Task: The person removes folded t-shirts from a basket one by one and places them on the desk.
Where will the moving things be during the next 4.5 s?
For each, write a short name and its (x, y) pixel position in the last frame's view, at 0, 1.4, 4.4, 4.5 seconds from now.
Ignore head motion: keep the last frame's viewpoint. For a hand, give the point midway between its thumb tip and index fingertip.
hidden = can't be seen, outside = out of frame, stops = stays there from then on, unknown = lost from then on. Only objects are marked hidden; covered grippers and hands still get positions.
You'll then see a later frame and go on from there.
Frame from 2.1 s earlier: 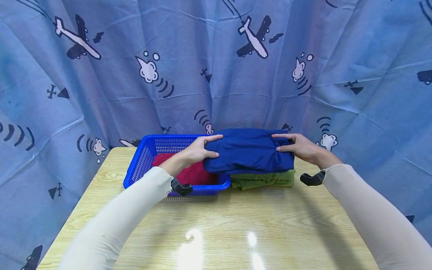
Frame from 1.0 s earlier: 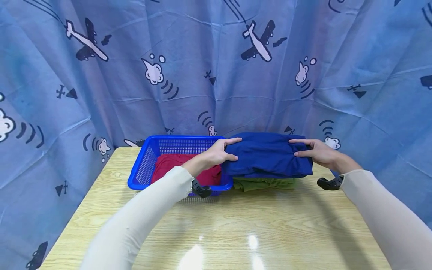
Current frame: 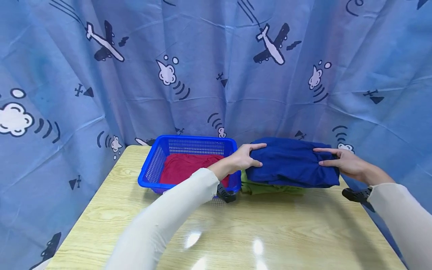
navy blue folded t-shirt: (292, 162) (315, 168) (327, 202) (327, 201)
left hand: (271, 154) (291, 161) (309, 207) (308, 207)
right hand: (321, 155) (341, 159) unknown

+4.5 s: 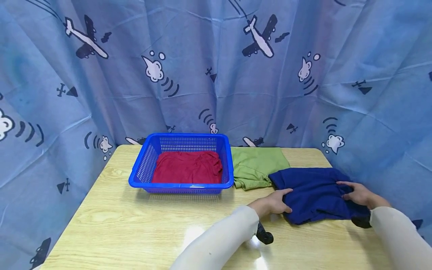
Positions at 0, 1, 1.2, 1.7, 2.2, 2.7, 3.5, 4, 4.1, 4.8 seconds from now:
left hand: (300, 200) (289, 186) (286, 184) (270, 179) (245, 165) (216, 155) (182, 152) (173, 155) (173, 155) (177, 163)

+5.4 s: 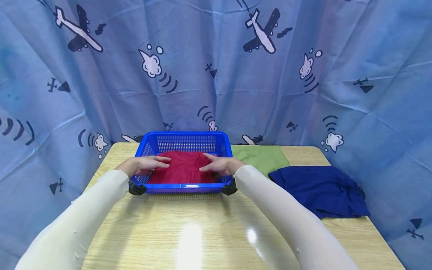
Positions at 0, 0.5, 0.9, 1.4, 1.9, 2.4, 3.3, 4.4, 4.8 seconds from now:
red folded t-shirt: (184, 168) (183, 169) (183, 169) (182, 164) (186, 160) (195, 153) (221, 152) (257, 161) (272, 167)
left hand: (177, 164) (176, 167) (175, 166) (174, 158) (178, 151) (181, 147) (200, 145) (236, 154) (248, 161)
right hand: (209, 162) (208, 169) (209, 166) (208, 156) (214, 151) (225, 144) (250, 141) (287, 150) (298, 154)

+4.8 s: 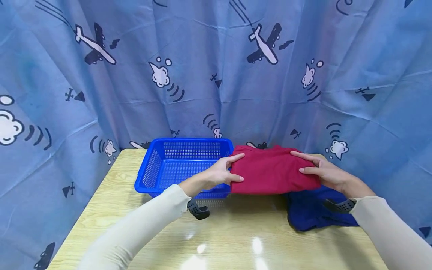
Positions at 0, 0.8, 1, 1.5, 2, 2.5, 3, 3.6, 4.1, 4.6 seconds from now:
red folded t-shirt: (274, 171) (288, 184) (287, 190) (280, 198) (272, 203) (266, 207) (262, 208) stops
left hand: (251, 166) (267, 184) (265, 190) (254, 200) (248, 207) (242, 211) (238, 213) stops
right hand: (301, 160) (314, 173) (312, 177) (304, 185) (299, 195) (294, 201) (289, 205) (288, 207) (289, 210) unknown

